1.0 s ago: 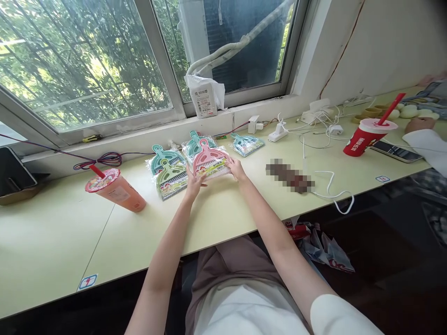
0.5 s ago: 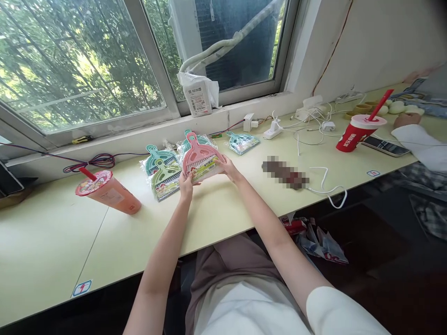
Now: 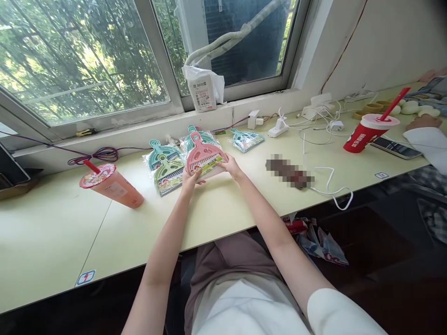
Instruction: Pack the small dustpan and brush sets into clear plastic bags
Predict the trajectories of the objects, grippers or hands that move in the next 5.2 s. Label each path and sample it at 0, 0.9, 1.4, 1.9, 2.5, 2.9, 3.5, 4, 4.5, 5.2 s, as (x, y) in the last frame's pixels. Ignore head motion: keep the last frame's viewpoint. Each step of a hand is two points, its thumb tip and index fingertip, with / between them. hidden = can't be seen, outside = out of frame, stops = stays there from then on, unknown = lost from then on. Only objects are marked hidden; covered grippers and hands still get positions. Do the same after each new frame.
bagged pink dustpan and brush set: (204, 156) (247, 132) (247, 134) stops
light green dustpan: (170, 176) (170, 176) (168, 174) (170, 175) (176, 175) (188, 162) (189, 158) (194, 161) (194, 161) (205, 152)
light green hand brush: (169, 174) (169, 174) (167, 171) (170, 173) (175, 174) (189, 161) (189, 157) (193, 159) (193, 160) (205, 151)
colorful paper label card: (171, 183) (171, 183) (183, 176) (183, 178) (184, 180) (195, 171) (196, 166) (201, 168) (199, 168) (213, 157)
clear plastic bag: (170, 178) (170, 178) (167, 175) (167, 176) (170, 177) (182, 165) (182, 162) (185, 165) (183, 167) (156, 152)
left hand: (202, 169)/(194, 167) (175, 169)/(172, 165) (169, 175)/(170, 170) (160, 180)/(158, 174) (166, 175)/(161, 173) (164, 164)/(158, 163) (182, 166)/(183, 166) (189, 171)/(191, 167) (174, 166)/(183, 163) (171, 167)/(179, 168)
right hand: (214, 161)/(217, 154) (248, 145)/(250, 143) unknown

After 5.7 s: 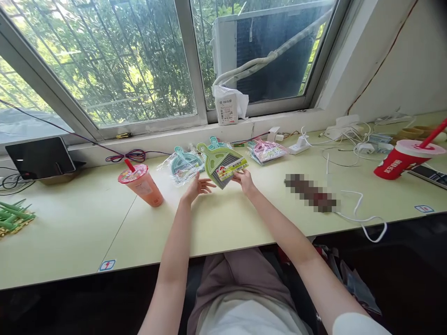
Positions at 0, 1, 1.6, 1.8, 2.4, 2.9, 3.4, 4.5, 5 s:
light green dustpan: (223, 165) (221, 171) (201, 165) (206, 179) (212, 194) (213, 196) (199, 176) (224, 186) (223, 186)
light green hand brush: (223, 163) (226, 167) (229, 175) (237, 180) (244, 189) (244, 190) (235, 194) (225, 186) (224, 186)
colorful paper label card: (231, 168) (257, 170) stops
left hand: (198, 171)/(211, 178) (222, 180)/(219, 177) (187, 167)/(195, 170) (190, 170)/(194, 171) (203, 182)/(202, 186) (206, 186)/(204, 187) (187, 171)/(188, 168) (217, 176)/(220, 175) (218, 176)/(219, 176)
right hand: (232, 172)/(236, 169) (224, 174)/(225, 169) (231, 169)/(230, 169) (235, 168)/(237, 171) (250, 178)/(248, 176) (247, 180)/(247, 177) (236, 180)/(234, 177) (227, 174)/(226, 172) (226, 175)/(227, 172)

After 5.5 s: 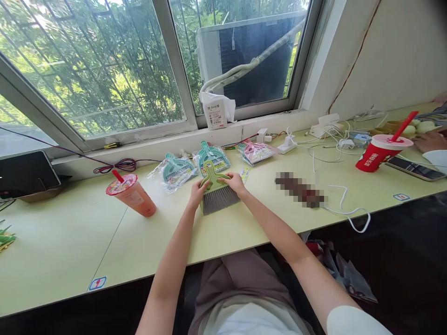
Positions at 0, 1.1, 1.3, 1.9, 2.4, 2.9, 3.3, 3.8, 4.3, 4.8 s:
light green dustpan: (217, 191) (204, 175) (199, 175) (211, 176) (209, 176) (209, 176) (209, 175) (209, 176) (214, 172) (211, 178)
light green hand brush: (217, 191) (204, 175) (200, 175) (210, 175) (208, 175) (208, 175) (208, 175) (209, 175) (213, 171) (210, 177)
colorful paper label card: (245, 172) (242, 175) (239, 174) (217, 179) (216, 180) (215, 179) (215, 179) (216, 179) (221, 174) (217, 180)
left hand: (210, 181)/(212, 183) (199, 178)/(197, 177) (195, 178)/(192, 177) (208, 180)/(207, 178) (212, 184)/(205, 176) (207, 182)/(204, 176) (206, 182)/(202, 176) (209, 183)/(204, 175) (187, 186)/(185, 175) (185, 186)/(181, 183)
right hand: (218, 179)/(221, 179) (236, 178)/(239, 172) (235, 174)/(235, 172) (213, 180)/(215, 170) (216, 179)/(219, 168) (219, 180)/(217, 178) (220, 182)/(218, 180) (219, 182)/(218, 180) (224, 177)/(223, 175) (222, 181)/(220, 179)

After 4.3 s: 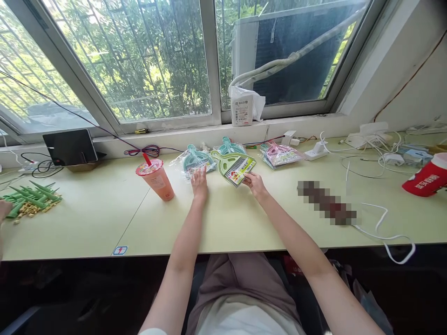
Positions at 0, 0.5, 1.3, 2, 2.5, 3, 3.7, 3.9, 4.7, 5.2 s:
light green dustpan: (234, 167) (230, 174) (223, 173) (227, 171) (225, 168) (233, 161) (231, 163) (230, 166) (232, 167) (226, 169)
light green hand brush: (233, 167) (229, 173) (223, 173) (226, 170) (225, 167) (233, 160) (231, 162) (230, 165) (231, 166) (226, 167)
colorful paper label card: (242, 171) (237, 177) (232, 176) (235, 174) (234, 174) (240, 168) (240, 170) (238, 173) (238, 174) (230, 175)
clear plastic bag: (193, 163) (197, 164) (201, 160) (212, 153) (215, 153) (229, 154) (231, 161) (230, 166) (232, 170) (227, 170)
left hand: (206, 178)/(205, 167) (203, 178)/(200, 174) (205, 170)/(207, 168) (212, 170)/(215, 167) (206, 166)/(211, 162) (223, 171)/(231, 170) (231, 176)/(234, 173) (231, 178)/(229, 173) (232, 180)/(232, 176) (218, 179)/(218, 176)
right hand: (244, 175)/(243, 172) (241, 178)/(239, 176) (235, 178)/(233, 176) (236, 175)/(235, 174) (235, 176)/(234, 175) (240, 172)/(240, 172) (239, 173)/(239, 173) (238, 176)/(238, 174) (239, 173)/(240, 172) (245, 170)/(244, 168)

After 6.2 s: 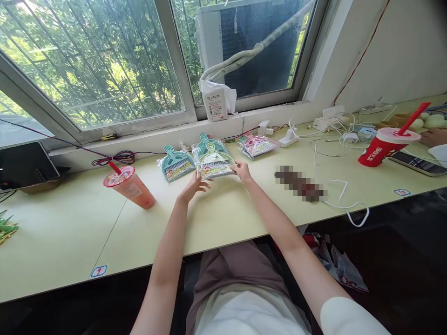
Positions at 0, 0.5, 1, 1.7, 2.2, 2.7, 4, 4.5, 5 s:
light green dustpan: (214, 163) (210, 161) (211, 158) (240, 149) (257, 143) stops
light green hand brush: (214, 161) (209, 159) (210, 157) (240, 148) (257, 142) stops
colorful paper label card: (215, 169) (213, 171) (215, 168) (245, 154) (262, 147) stops
clear plastic bag: (214, 165) (210, 163) (211, 160) (240, 149) (257, 143) stops
teal dustpan: (175, 163) (175, 163) (175, 163) (175, 163) (176, 166) (172, 168) (205, 164) (200, 165) (212, 164)
teal hand brush: (175, 162) (175, 162) (175, 162) (175, 162) (175, 165) (172, 167) (204, 163) (199, 165) (211, 163)
colorful paper label card: (179, 170) (179, 170) (179, 170) (179, 170) (180, 172) (176, 175) (210, 172) (206, 172) (218, 172)
clear plastic bag: (175, 165) (175, 165) (175, 165) (175, 165) (175, 168) (172, 170) (204, 165) (200, 167) (212, 166)
left hand: (206, 177)/(207, 171) (202, 173)/(201, 172) (201, 171)/(201, 169) (173, 177)/(169, 176) (174, 181)/(164, 181) (165, 180)/(160, 180) (197, 169)/(196, 166) (191, 168)/(193, 167) (199, 170)/(201, 165)
right hand: (229, 166)/(229, 161) (226, 165)/(227, 158) (220, 168)/(222, 167) unknown

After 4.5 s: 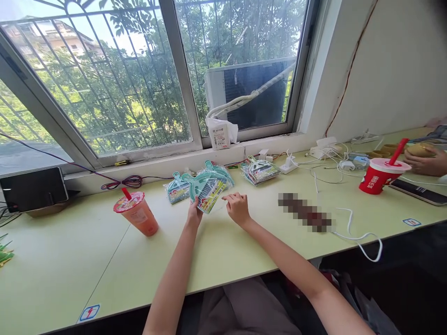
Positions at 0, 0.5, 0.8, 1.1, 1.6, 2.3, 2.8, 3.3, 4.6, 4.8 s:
teal dustpan: (206, 191) (218, 190) (219, 190) (219, 192) (212, 202) (224, 201) (236, 183) (219, 195) (226, 196) (212, 192)
teal hand brush: (205, 190) (217, 189) (218, 190) (218, 192) (212, 201) (223, 200) (235, 182) (219, 193) (232, 194) (228, 198)
colorful paper label card: (212, 197) (223, 198) (224, 199) (224, 200) (220, 206) (232, 203) (242, 188) (226, 200) (262, 201) (262, 201)
clear plastic bag: (206, 193) (218, 192) (219, 192) (218, 194) (208, 202) (195, 207) (170, 199) (177, 207) stops
left hand: (198, 194)/(199, 192) (205, 196)/(207, 191) (204, 196)/(209, 190) (200, 193)/(206, 196) (187, 197)/(191, 194) (188, 196)/(190, 200) (172, 202)/(157, 204) (211, 197)/(207, 193) (229, 212)/(221, 201) (208, 201)/(203, 191)
right hand: (229, 202)/(222, 198) (228, 195)/(230, 197) (227, 196)/(231, 197) (228, 198)/(230, 194) (222, 201)/(224, 197) (235, 197)/(234, 192) (243, 188)/(246, 187) (230, 196)/(232, 194) (223, 201)/(226, 193) (225, 202)/(226, 192)

